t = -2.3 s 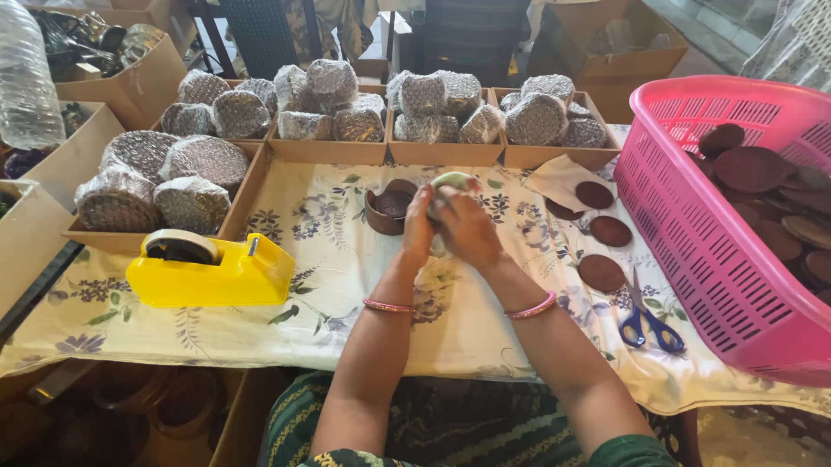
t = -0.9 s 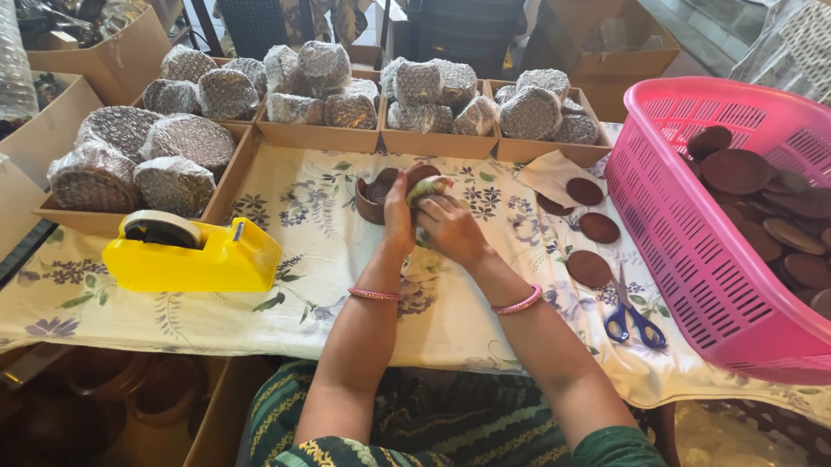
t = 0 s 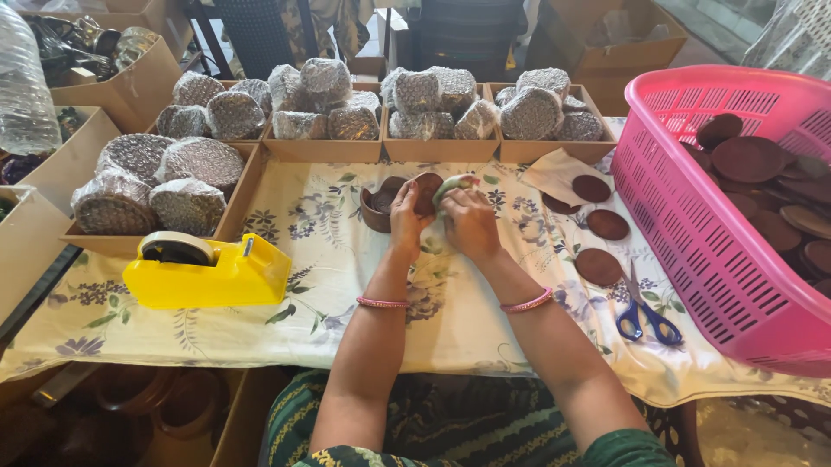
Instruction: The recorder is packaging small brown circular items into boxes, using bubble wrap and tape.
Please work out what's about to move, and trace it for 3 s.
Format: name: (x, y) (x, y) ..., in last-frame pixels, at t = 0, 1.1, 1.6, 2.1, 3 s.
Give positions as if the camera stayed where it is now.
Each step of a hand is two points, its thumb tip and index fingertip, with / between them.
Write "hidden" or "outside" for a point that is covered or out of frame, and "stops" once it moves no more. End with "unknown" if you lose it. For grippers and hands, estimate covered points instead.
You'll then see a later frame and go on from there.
pale green patterned cloth: (453, 189) (422, 188) (427, 181) (439, 190) (434, 194)
round brown wooden coaster: (425, 193) (410, 183) (415, 197) (428, 204) (423, 191)
left hand: (412, 184)/(420, 178) (382, 178)/(402, 158) (390, 185)/(417, 165) (411, 184)/(430, 171) (393, 182)/(421, 166)
right hand: (448, 213)/(442, 204) (427, 224)/(409, 208) (422, 228)/(409, 199) (431, 225)/(427, 183) (434, 229)/(423, 212)

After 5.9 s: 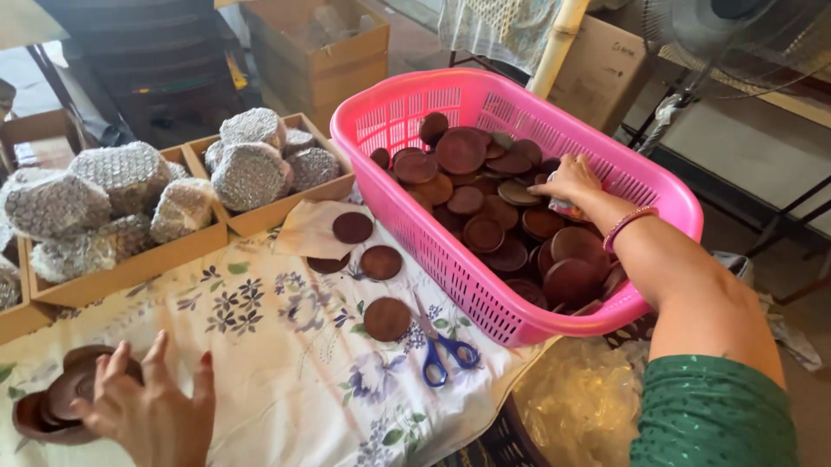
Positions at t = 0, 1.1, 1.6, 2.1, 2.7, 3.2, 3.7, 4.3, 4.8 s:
pale green patterned cloth: (565, 205) hidden hidden hidden (244, 372) (58, 414) (97, 364) (94, 381) (124, 356)
round brown wooden coaster: (88, 385) (98, 356) stops
round brown wooden coaster: hidden hidden hidden hidden (203, 379) (160, 370) (114, 360) (105, 385) (135, 359)
left hand: (201, 363)/(158, 355) (214, 359)/(174, 332) (218, 354)/(179, 327) (228, 355)/(195, 326) (161, 354)/(214, 329) (103, 349)/(141, 316) (57, 375)/(111, 326) (12, 400)/(107, 336) (75, 366)/(135, 324)

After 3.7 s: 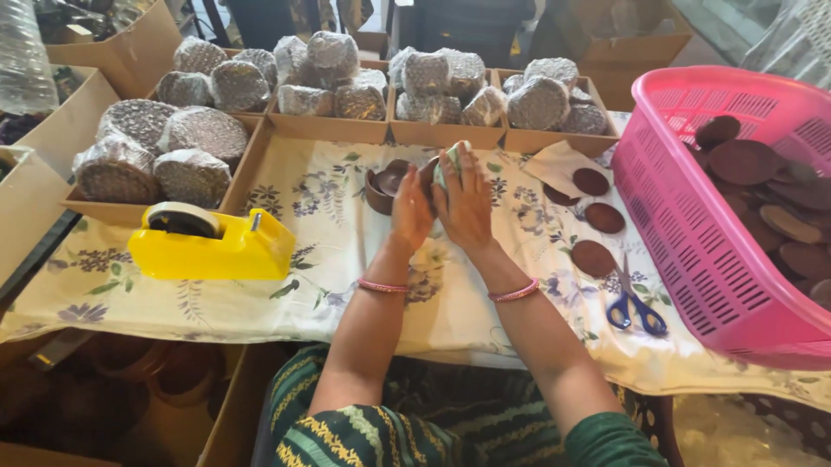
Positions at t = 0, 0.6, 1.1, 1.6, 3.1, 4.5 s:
round brown wooden coaster: (431, 179) (429, 187) (439, 185) (435, 189) (430, 194) (445, 191)
left hand: (409, 169)/(435, 159) (398, 167)/(437, 161) (416, 170)/(445, 165) (410, 170)/(443, 164) (420, 175)/(436, 166) (450, 189)/(452, 175)
right hand: (434, 187)/(441, 155) (441, 189)/(441, 169) (453, 197)/(448, 179) (444, 203)/(439, 179) (434, 192)/(434, 165) (460, 178)/(461, 155)

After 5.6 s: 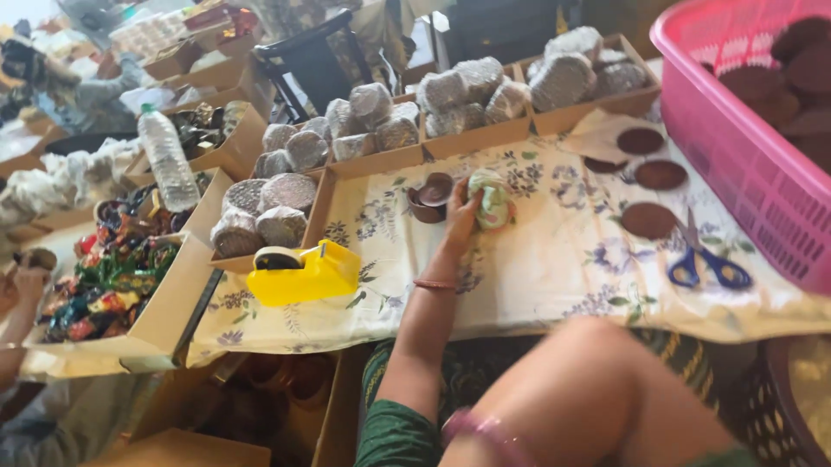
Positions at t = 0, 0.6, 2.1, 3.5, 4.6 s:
pale green patterned cloth: (490, 200) (497, 205) (467, 168) (482, 151) (498, 163)
left hand: (482, 190)/(478, 175) (490, 194)/(487, 178) (440, 177)/(466, 166) (455, 173)/(483, 161) (487, 182)/(499, 180)
right hand: outside (379, 245)/(387, 223) (467, 208)/(454, 189) (471, 184)/(465, 160) (496, 165)/(496, 146)

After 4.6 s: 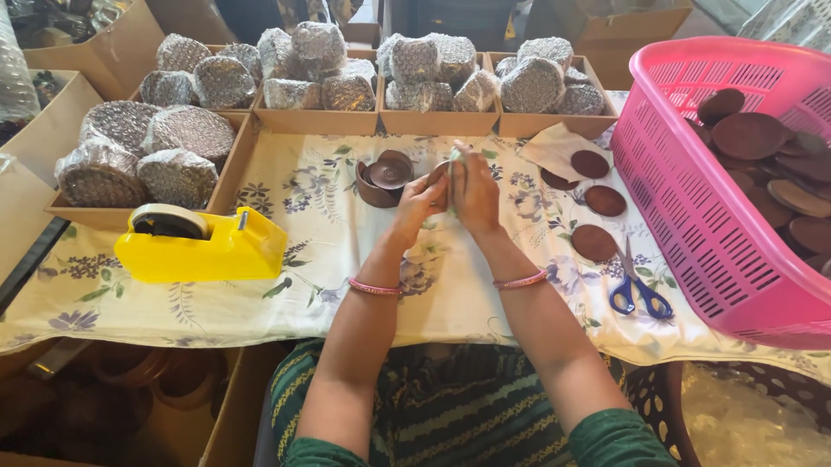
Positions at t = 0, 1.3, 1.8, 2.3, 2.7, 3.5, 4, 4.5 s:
pale green patterned cloth: (456, 161) (448, 162) (413, 162) (444, 169) (422, 152) (468, 176) (487, 182) (487, 182)
round brown wooden coaster: (440, 182) (441, 189) (399, 157) (417, 172) (408, 172) (389, 172) (413, 182) (408, 178)
left hand: (434, 177)/(446, 177) (433, 172)/(448, 174) (384, 160)/(406, 149) (415, 166)/(419, 160) (400, 164)/(426, 155) (382, 159)/(361, 147) (428, 188)/(389, 163) (429, 193)/(398, 157)
right hand: (455, 163)/(458, 143) (448, 167)/(452, 147) (417, 205)/(401, 181) (440, 171)/(444, 145) (414, 193)/(407, 167) (457, 185)/(474, 159) (504, 164)/(520, 160) (518, 173)/(532, 177)

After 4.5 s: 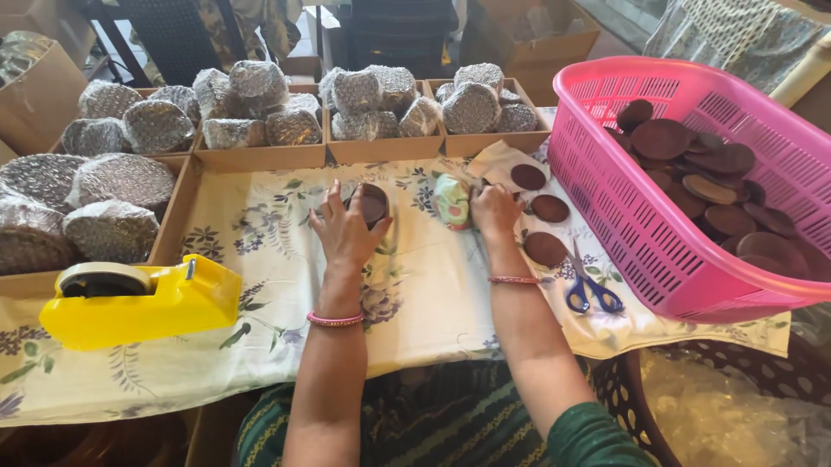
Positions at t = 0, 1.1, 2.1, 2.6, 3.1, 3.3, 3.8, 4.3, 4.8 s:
pale green patterned cloth: (452, 201) (452, 201) (452, 201) (428, 178) (373, 188) (412, 184) (372, 195) (374, 187) (384, 196)
round brown wooden coaster: (369, 204) hidden (389, 220) (379, 197) (397, 204) (404, 207) (356, 188) (359, 203) (372, 201)
left hand: (391, 217)/(357, 184) (389, 208)/(380, 182) (408, 219)/(402, 209) (350, 186)/(382, 183) (341, 183)/(388, 173) (363, 188)/(407, 182) (312, 190)/(347, 169) (329, 188)/(362, 169) (356, 187)/(375, 180)
right hand: (476, 188)/(490, 191) (484, 197)/(495, 183) (474, 179)/(486, 166) (402, 194)/(409, 169) (377, 211)/(368, 186) (410, 185)/(413, 162) (379, 219)/(362, 207) (373, 212)/(362, 193) (386, 202)/(381, 184)

